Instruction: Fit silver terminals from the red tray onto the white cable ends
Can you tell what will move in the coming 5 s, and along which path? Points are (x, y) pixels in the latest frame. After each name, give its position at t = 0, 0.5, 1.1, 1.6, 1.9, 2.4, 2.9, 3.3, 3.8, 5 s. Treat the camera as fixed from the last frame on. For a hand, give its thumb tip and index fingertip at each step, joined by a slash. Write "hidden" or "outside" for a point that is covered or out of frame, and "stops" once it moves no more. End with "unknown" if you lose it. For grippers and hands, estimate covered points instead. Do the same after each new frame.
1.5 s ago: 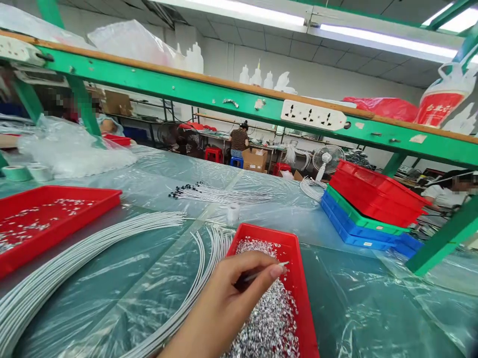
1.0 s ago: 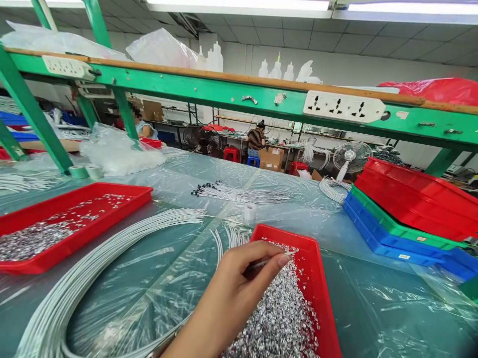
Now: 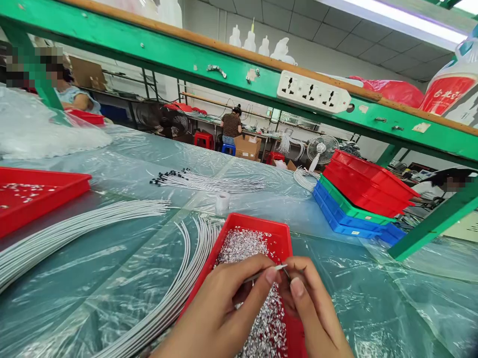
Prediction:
small dark thread snips: (288, 277) (289, 282) (292, 284) (317, 304) (337, 319) (314, 324) (317, 309) (316, 298) (312, 289) (335, 303)
thin white cable: (277, 267) (284, 276) (288, 283) (286, 288) (285, 291) (284, 296) (288, 305) (285, 307) (286, 310) (293, 308)
left hand: (280, 269)/(278, 301) (281, 276)/(287, 310) (280, 286)/(284, 314) unknown
right hand: (294, 277)/(277, 272) (296, 280)/(282, 270) (298, 283)/(286, 274) (284, 272)/(274, 267) (296, 294)/(306, 269) (296, 305)/(287, 301) (305, 313)/(306, 322) (290, 303)/(303, 320) (282, 322)/(299, 316) (295, 306)/(302, 316)

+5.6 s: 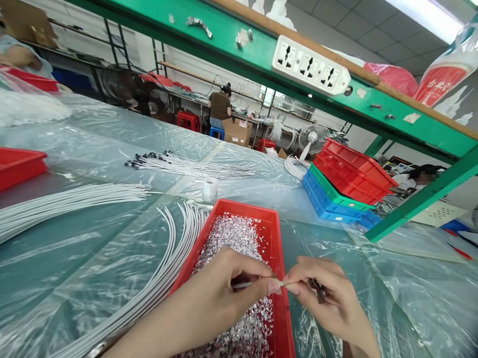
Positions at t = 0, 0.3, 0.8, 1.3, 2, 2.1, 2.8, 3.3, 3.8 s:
small dark thread snips: (317, 289) (337, 300) (290, 268) (288, 271) (290, 273) (291, 271) (290, 277) (331, 294) (329, 312)
thin white cable: (279, 284) (279, 273) (264, 248) (277, 262) (280, 268) (280, 268) (285, 274) (285, 271) (287, 284)
left hand: (280, 281)/(267, 320) (275, 264)/(267, 298) (265, 253)/(263, 284) (270, 267)/(281, 280) (266, 273)/(284, 277) (267, 272)/(285, 270) (259, 284)/(281, 272) (262, 280)/(280, 268) (281, 301)/(284, 280)
right hand: (288, 283)/(285, 291) (300, 301)/(302, 313) (294, 270)/(272, 261) (289, 276)/(271, 265) (295, 276)/(274, 264) (294, 277)/(276, 261) (296, 275)/(275, 257) (294, 282)/(298, 259) (298, 286)/(292, 289)

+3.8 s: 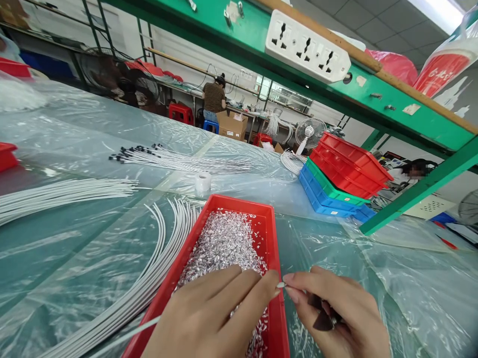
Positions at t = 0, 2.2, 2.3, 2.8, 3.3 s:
small dark thread snips: (325, 314) (311, 271) (318, 264) (320, 289) (319, 277)
thin white cable: (280, 285) (281, 302) (277, 282) (271, 265) (272, 265)
right hand: (292, 286)/(286, 291) (277, 299)/(292, 302) (283, 276)/(283, 276) (280, 275)/(281, 269) (281, 267)/(280, 277)

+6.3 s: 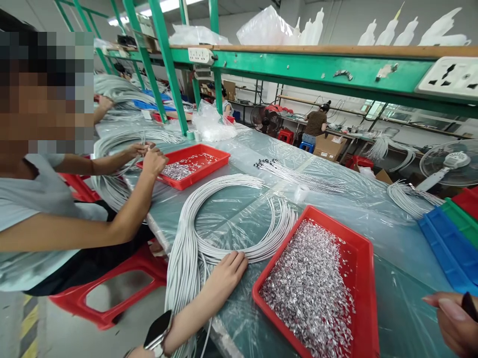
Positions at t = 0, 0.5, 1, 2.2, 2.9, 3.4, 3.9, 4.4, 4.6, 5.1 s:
small dark thread snips: hidden hidden (444, 315) (404, 301) (401, 298) (400, 302) (422, 304) outside outside (449, 342)
thin white cable: hidden hidden (261, 213) (396, 281) (400, 292) (404, 296) (401, 284) (403, 311) (398, 315) (394, 323)
left hand: (244, 268)/(247, 261) (251, 268)/(247, 266) (265, 217)/(264, 229) (400, 278)/(393, 308) (401, 291)/(393, 318) (391, 292)/(413, 308) (391, 278)/(406, 299) (399, 302)/(394, 330) (386, 300)/(382, 324) (389, 305)/(381, 329)

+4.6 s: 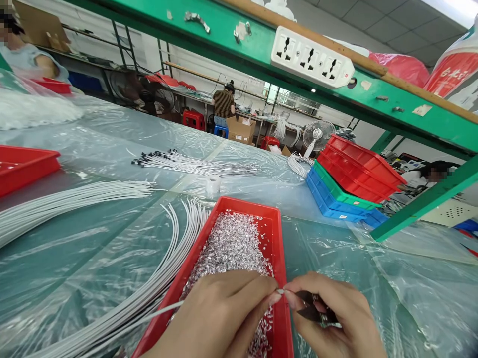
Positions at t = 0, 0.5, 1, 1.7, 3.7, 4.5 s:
small dark thread snips: (317, 310) (312, 286) (303, 271) (320, 287) (337, 299) (332, 269)
thin white cable: (280, 291) (279, 301) (283, 302) (274, 271) (267, 251) outside
left hand: (267, 288)/(270, 310) (270, 291)/(273, 311) (275, 294)/(281, 305) (276, 276)/(269, 315) (268, 251)/(269, 271) (132, 340)/(171, 354)
right hand: (292, 299)/(287, 304) (284, 295)/(293, 306) (282, 292)/(296, 302) (279, 284)/(285, 276) (289, 289)/(288, 297) (308, 260)/(310, 272)

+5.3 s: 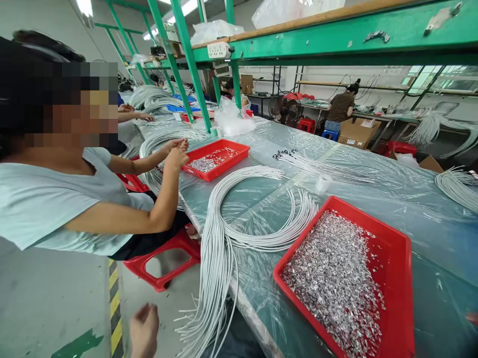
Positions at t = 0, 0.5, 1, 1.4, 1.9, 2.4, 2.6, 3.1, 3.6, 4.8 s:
thin white cable: hidden hidden (287, 205) (409, 247) (454, 293) (470, 310) (467, 310) (465, 314) (463, 305) (440, 326)
left hand: (177, 288)/(177, 290) (276, 254)/(272, 252) (288, 215)/(285, 231) (422, 259)/(397, 280) (473, 294)/(448, 321) outside/(457, 337) (476, 311)/(452, 338) (455, 310)/(452, 340) (465, 303)/(469, 346) (438, 315)/(428, 342)

